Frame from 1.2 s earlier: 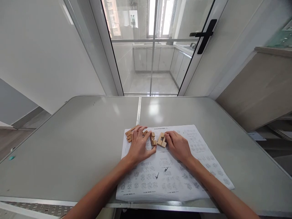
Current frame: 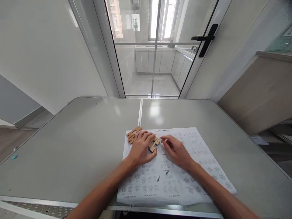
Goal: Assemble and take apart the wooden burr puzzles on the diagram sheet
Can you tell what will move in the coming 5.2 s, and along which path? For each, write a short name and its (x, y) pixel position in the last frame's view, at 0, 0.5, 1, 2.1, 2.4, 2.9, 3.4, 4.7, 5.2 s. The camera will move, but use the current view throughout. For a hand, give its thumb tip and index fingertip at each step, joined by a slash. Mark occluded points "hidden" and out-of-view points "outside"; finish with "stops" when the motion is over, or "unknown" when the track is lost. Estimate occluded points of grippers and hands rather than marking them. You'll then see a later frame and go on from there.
pale notched wooden block: (153, 143) (151, 144) (151, 145) (147, 146) stops
pale notched wooden block: (156, 145) (153, 148) (153, 148) (151, 149) stops
left hand: (155, 149)/(158, 137) (155, 149)/(157, 138) (154, 150)/(157, 142) (139, 129)/(137, 127) (145, 135)/(139, 128) (143, 137)/(138, 126) (141, 137)/(138, 126) (143, 135)/(140, 126) (142, 135)/(142, 127)
right hand: (164, 142)/(160, 140) (163, 147)/(156, 141) (163, 148)/(156, 142) (164, 143)/(160, 141) stops

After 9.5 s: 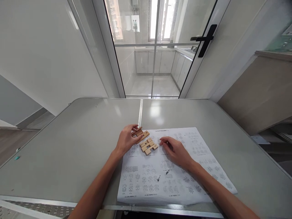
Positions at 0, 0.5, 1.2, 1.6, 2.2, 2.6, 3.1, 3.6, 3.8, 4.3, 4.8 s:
left hand: (143, 135)/(139, 127) (143, 135)/(140, 127) (143, 135)/(140, 127) (143, 135)/(141, 128) (143, 135)/(139, 128) (143, 134)/(140, 127) (143, 135)/(141, 128) (144, 134)/(141, 129) (143, 134)/(141, 129) (142, 131)/(139, 126) (147, 137)/(145, 130)

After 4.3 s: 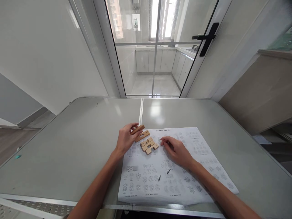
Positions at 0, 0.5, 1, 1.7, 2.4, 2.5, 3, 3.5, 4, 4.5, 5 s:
brown wooden plank with oval slot: (142, 136) (142, 135) (143, 134) (144, 134) (142, 133) (142, 132) (139, 128) (139, 128) (158, 142) (167, 139) (178, 135)
brown notched wooden plank: (137, 128) (141, 132) (141, 131) (142, 130) (141, 129) (141, 129) (138, 125) (138, 125) (157, 139) (154, 132) (167, 155)
brown notched wooden plank: (138, 130) (142, 133) (142, 133) (143, 132) (142, 131) (142, 131) (138, 126) (138, 127) (157, 141) (152, 137) (166, 151)
left hand: (142, 130)/(140, 125) (147, 136)/(145, 129) (147, 134)/(145, 131) (148, 136)/(145, 131) (146, 134)/(142, 134) (145, 133)/(142, 133) (141, 128)/(139, 125) (141, 128)/(139, 124) (162, 146)/(162, 139) (154, 132)/(157, 130) (167, 152)/(167, 155)
right hand: (165, 143)/(161, 141) (165, 143)/(161, 141) (165, 143)/(160, 142) (165, 142)/(160, 142) (165, 143)/(161, 142) (165, 143)/(161, 142) (165, 143)/(160, 142) (165, 143)/(161, 141) (164, 144)/(164, 149) (173, 131)/(173, 139) (180, 126)/(182, 136)

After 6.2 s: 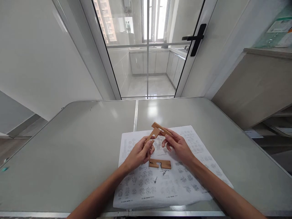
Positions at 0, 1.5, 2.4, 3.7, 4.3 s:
brown wooden plank with oval slot: (162, 130) (167, 127) (162, 130) (158, 135) (158, 135)
brown notched wooden plank: (160, 164) (161, 165) (154, 137) (152, 141) (153, 141)
brown notched wooden plank: (153, 136) (159, 153) stops
left hand: (153, 140)/(156, 140) (161, 172)/(154, 165) (153, 140)/(156, 142) (153, 142)/(156, 144) (153, 142)/(155, 145)
right hand: (165, 135)/(160, 128) (171, 129)/(166, 129) (166, 137)/(161, 129) (165, 145)/(159, 133) (165, 145)/(158, 134)

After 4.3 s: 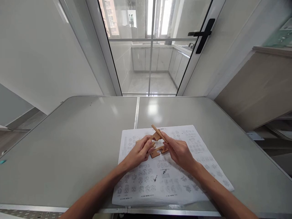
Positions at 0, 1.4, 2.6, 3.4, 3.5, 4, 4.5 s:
brown wooden plank with oval slot: (160, 133) (157, 137) (155, 135) (145, 129) (145, 129) (145, 129) (145, 131)
brown notched wooden plank: (154, 139) (156, 138) (154, 137) (145, 132) stops
brown notched wooden plank: (159, 151) (159, 151) (159, 151) (159, 159) (160, 159) (167, 136) (170, 139)
left hand: (155, 140)/(156, 144) (157, 142)/(160, 144) (153, 137)/(156, 143) (144, 130)/(148, 135) (144, 130)/(148, 135) (143, 130)/(147, 136) (144, 130)/(146, 138)
right hand: (166, 144)/(159, 132) (164, 144)/(158, 134) (164, 143)/(162, 132) (156, 165)/(158, 157) (156, 165)/(159, 160) (170, 136)/(165, 142) (170, 140)/(167, 140)

